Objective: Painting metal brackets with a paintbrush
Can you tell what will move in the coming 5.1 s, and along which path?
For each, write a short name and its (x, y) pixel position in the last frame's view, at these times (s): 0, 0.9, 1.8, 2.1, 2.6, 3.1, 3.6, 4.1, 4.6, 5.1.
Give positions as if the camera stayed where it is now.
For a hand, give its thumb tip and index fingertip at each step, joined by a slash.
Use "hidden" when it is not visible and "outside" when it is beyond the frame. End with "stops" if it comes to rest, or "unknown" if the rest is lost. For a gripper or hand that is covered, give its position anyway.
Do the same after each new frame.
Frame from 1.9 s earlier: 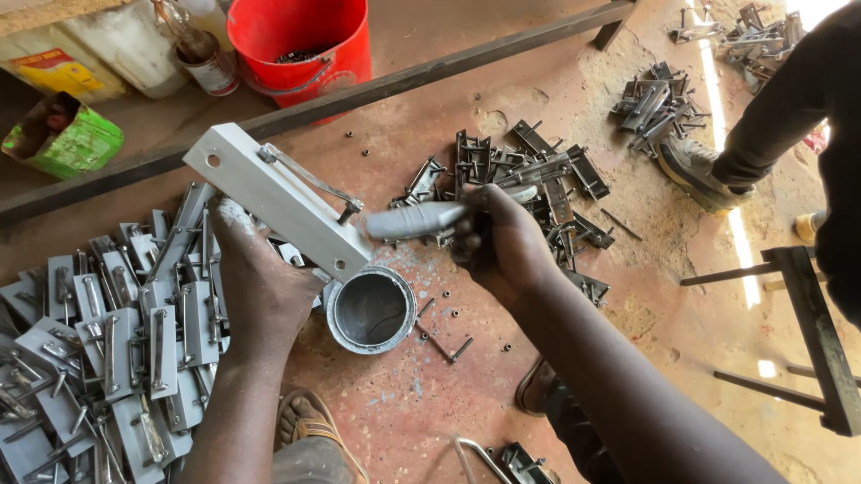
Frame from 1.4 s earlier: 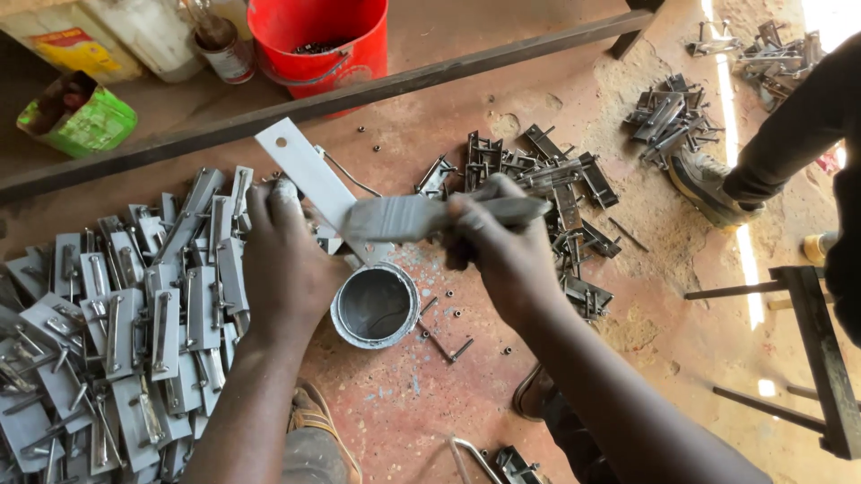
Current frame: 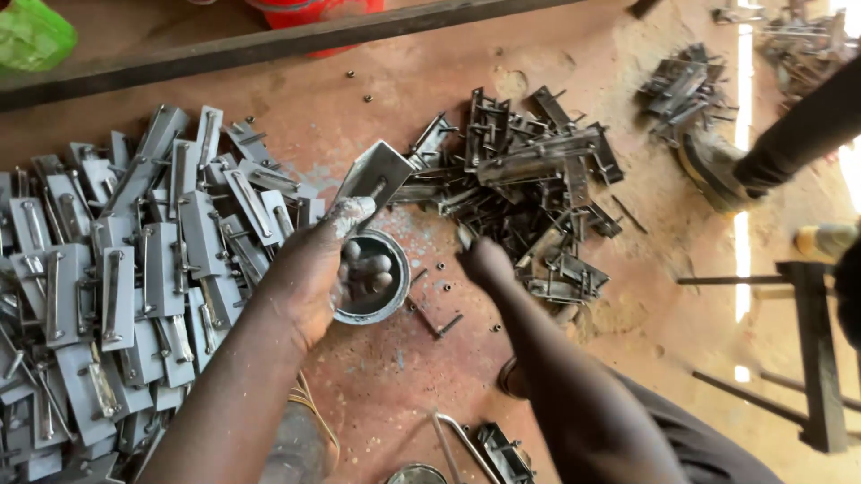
paintbrush: (467, 242) (515, 170) (531, 211) (501, 209) (481, 217) (487, 208) (484, 200) (474, 218) (468, 209) (400, 251)
metal angle bracket: (366, 192) (358, 182) (408, 203) (401, 209) (403, 220) (421, 230) (436, 238) (421, 209) (425, 203) (398, 229)
metal strap with two bolts: (428, 316) (492, 178) (485, 236) (447, 239) (444, 260) (442, 305) (457, 302) (399, 241) (385, 236) (205, 368)
left hand: (384, 201)/(377, 242) (384, 246)/(313, 180) (401, 262)/(372, 178) (388, 266)/(366, 171) (387, 272)/(368, 182) (409, 285)/(383, 206) (416, 284)/(401, 224) (416, 284)/(390, 183) (392, 251)/(388, 227) (393, 249)/(389, 210)
right hand: (456, 256)/(472, 258) (505, 183)/(501, 190) (483, 206)/(480, 207) (461, 215)/(459, 215) (453, 232)/(443, 162) (441, 221)/(421, 170) (441, 211)/(428, 172) (406, 252)/(412, 205) (443, 252)/(463, 237) (420, 297)/(416, 254)

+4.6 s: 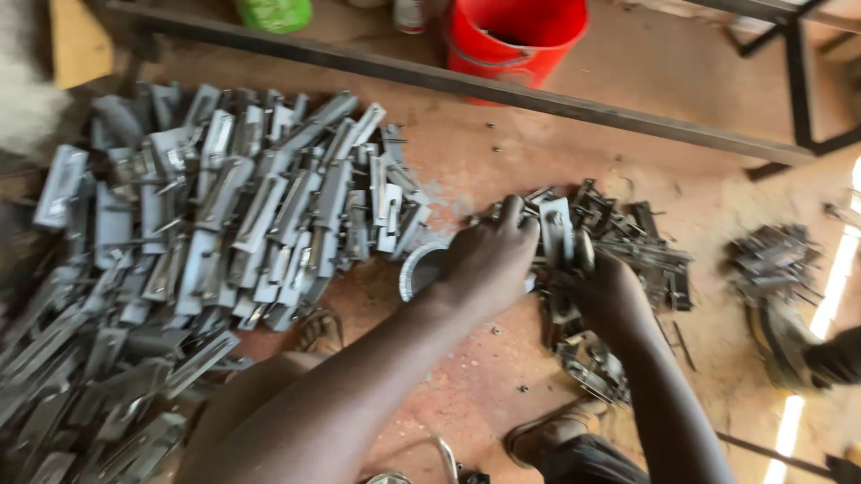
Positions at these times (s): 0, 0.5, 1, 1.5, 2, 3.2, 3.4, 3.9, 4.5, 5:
paintbrush: (584, 255) (523, 263) (452, 271) (492, 313) (450, 343) (559, 328) (561, 305) (603, 305) (607, 286) (574, 276)
metal angle bracket: (556, 235) (525, 246) (264, 293) outside hidden hidden hidden hidden hidden hidden
metal strap with two bolts: (557, 237) (408, 264) (265, 289) hidden hidden hidden hidden hidden hidden hidden
metal angle bracket: hidden hidden hidden hidden hidden (565, 324) (560, 278) (575, 246) (519, 222) (547, 231)
metal strap with two bolts: hidden hidden hidden hidden hidden (511, 325) (510, 288) (555, 259) (542, 264) (524, 251)
left hand: (516, 260)/(522, 240) (516, 259)/(522, 230) (249, 315)/(241, 307) outside (219, 264)/(221, 254) (475, 313)/(466, 289) (537, 290)/(521, 284) (559, 220)/(544, 223) (525, 188)/(515, 198) (533, 237)/(526, 234)
right hand: (551, 279)/(567, 276) (519, 305)/(528, 272) (442, 293)/(436, 258) (480, 317)/(502, 323) (445, 351)/(452, 353) (544, 309)/(555, 324) (536, 286)/(555, 283) (588, 247)/(588, 260) (579, 248)/(585, 254) (540, 264)/(559, 252)

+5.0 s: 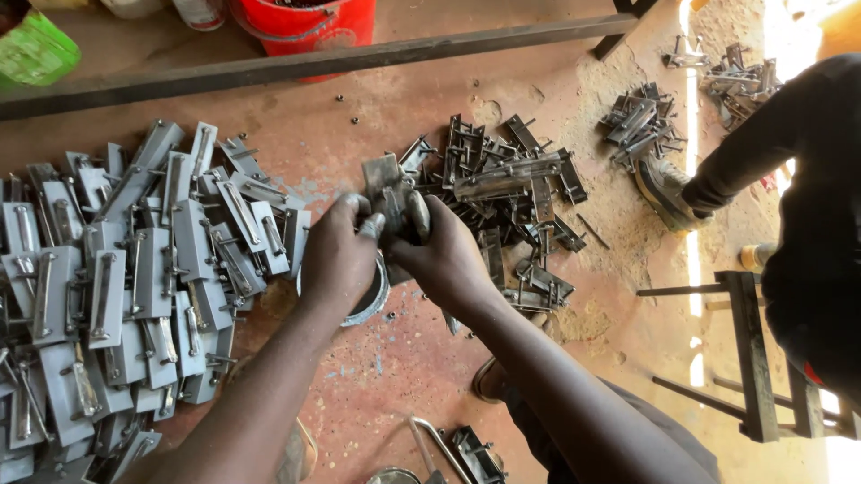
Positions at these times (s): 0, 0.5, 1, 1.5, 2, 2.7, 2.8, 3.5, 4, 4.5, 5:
paintbrush: (428, 245) (466, 275) (467, 249) (496, 229) (430, 219) (341, 276) (342, 272) (378, 263) (394, 254) (374, 198) (377, 184)
metal angle bracket: (387, 208) (353, 218) (397, 247) (433, 205) (328, 143) (265, 140) (269, 141) (270, 143) (267, 184) (315, 198) (306, 195)
metal strap with two bolts: (408, 222) (440, 245) (450, 279) stops
left hand: (379, 219)/(374, 218) (340, 200)/(347, 204) (397, 227)/(404, 235) (393, 191)/(404, 208) (302, 167)/(309, 176) (231, 158)/(243, 149) (231, 155)/(242, 148) (221, 155)/(231, 149) (212, 179)/(222, 175) (257, 188)/(272, 185) (260, 185)/(277, 182)
right hand: (388, 248)/(407, 226) (439, 276)/(446, 267) (424, 206)/(433, 205) (478, 169)/(484, 181) (420, 212)/(422, 210) (338, 280)/(340, 276) (337, 277)/(337, 270) (398, 237)/(389, 256) (412, 243)/(408, 247) (394, 194)/(389, 184) (393, 178)/(399, 174)

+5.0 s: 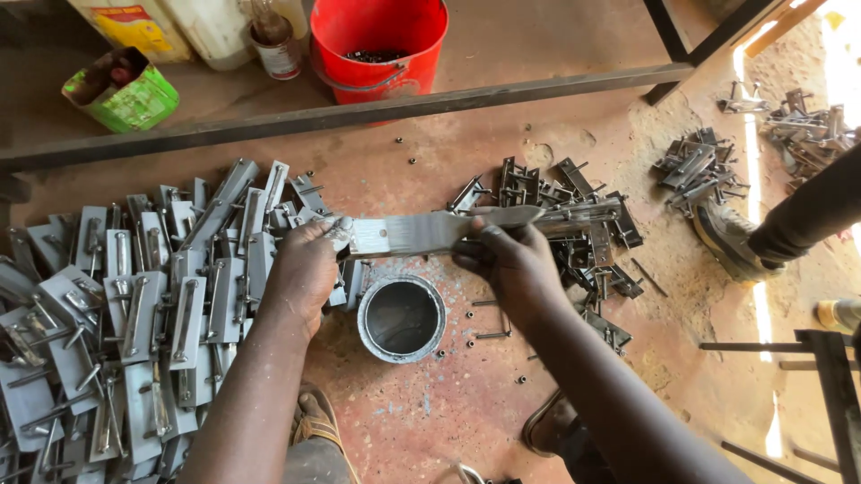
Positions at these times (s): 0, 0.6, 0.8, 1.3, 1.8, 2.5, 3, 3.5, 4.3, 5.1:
paintbrush: (457, 227) (520, 220) (536, 212) (545, 211) (541, 205) (489, 217) (459, 235) (474, 225) (533, 190) (482, 211)
metal angle bracket: (390, 235) (393, 229) (404, 228) (400, 226) (407, 225) (406, 216) (422, 218) (427, 221) (414, 228) (400, 213)
left hand: (350, 226)/(363, 222) (332, 213)/(346, 221) (342, 218)/(354, 226) (334, 213)/(348, 214) (342, 216)/(355, 220) (349, 214)/(356, 225) (362, 218)/(367, 238) (367, 222)/(373, 238) (362, 226)/(364, 229) (336, 225)/(344, 229)
right hand: (475, 222)/(478, 217) (529, 214)/(534, 213) (548, 206)/(552, 207) (553, 199)/(558, 199) (548, 196)/(552, 196) (511, 214)/(508, 196) (481, 228)/(478, 216) (487, 223)/(484, 211) (538, 186)/(538, 176) (491, 223)/(488, 217)

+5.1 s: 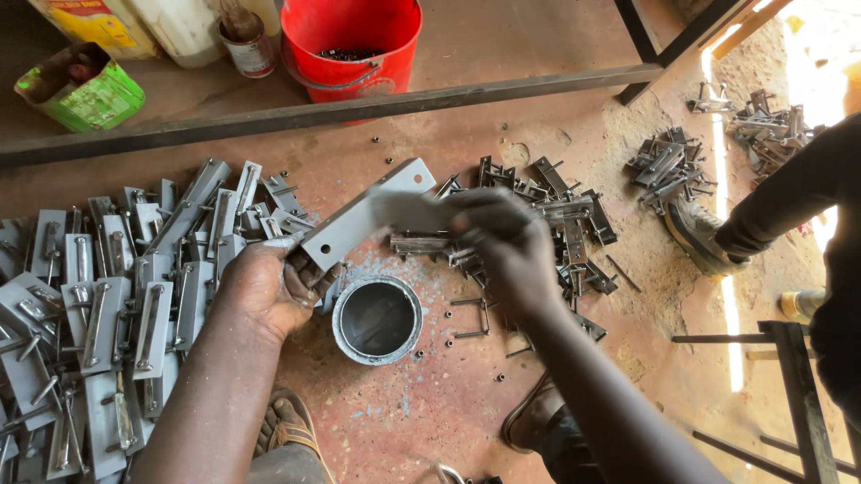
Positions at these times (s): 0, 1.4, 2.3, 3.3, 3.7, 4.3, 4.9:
paintbrush: (444, 212) (460, 212) (423, 253) (441, 245) (470, 227) (455, 223) (470, 230)
metal angle bracket: (367, 215) (386, 229) (400, 290) (398, 240) (388, 229) (410, 227) (405, 226)
left hand: (300, 228)/(310, 232) (340, 226)/(350, 222) (389, 268)/(391, 264) (362, 254)/(372, 268) (337, 250)/(348, 247) (359, 244)/(369, 271) (359, 240)/(364, 271)
right hand: (452, 224)/(449, 219) (473, 202)/(474, 195) (406, 277)/(405, 263) (426, 249)/(428, 242) (480, 198)/(477, 219) (478, 200)/(478, 215) (465, 223)/(465, 220)

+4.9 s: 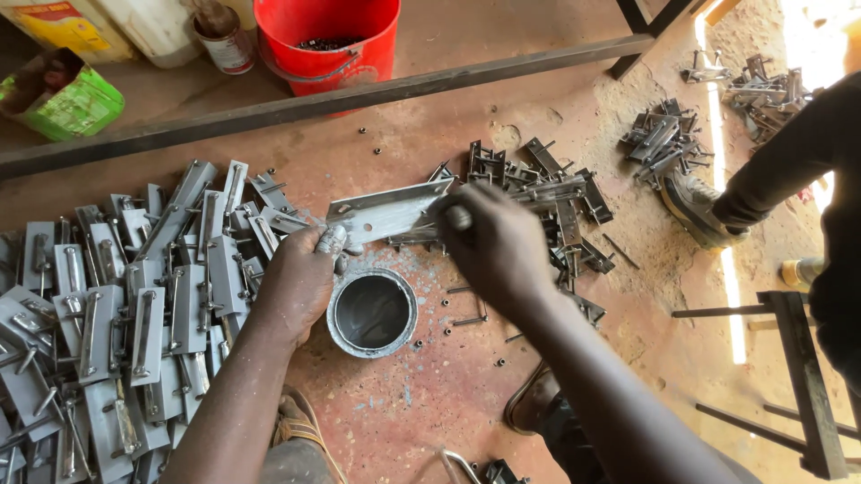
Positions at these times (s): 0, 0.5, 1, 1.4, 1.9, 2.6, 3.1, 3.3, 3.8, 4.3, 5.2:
paintbrush: (451, 215) (512, 181) (416, 236) (408, 211) (451, 189) (497, 171) (478, 182) (490, 168) (492, 178) (478, 177) (454, 188)
metal angle bracket: (387, 215) (377, 208) (369, 214) (386, 227) (399, 223) (373, 208) (378, 211) (371, 208) (360, 207) (363, 206) (382, 221)
left hand: (341, 232)/(349, 264) (334, 228)/(343, 247) (340, 250)/(352, 259) (352, 238)/(369, 255) (350, 237)/(360, 254) (330, 228)/(323, 251) (329, 228)/(320, 250) (324, 232)/(317, 251) (320, 231)/(307, 248) (320, 229)/(306, 246) (349, 233)/(343, 257)
right hand: (445, 208)/(444, 205) (514, 161)/(515, 174) (419, 237)/(415, 233) (415, 221)/(407, 215) (451, 181)/(450, 185) (495, 166)/(484, 173) (490, 168)/(478, 180) (492, 169)/(483, 187) (488, 178)/(483, 163) (476, 178)/(471, 168) (454, 191)/(447, 179)

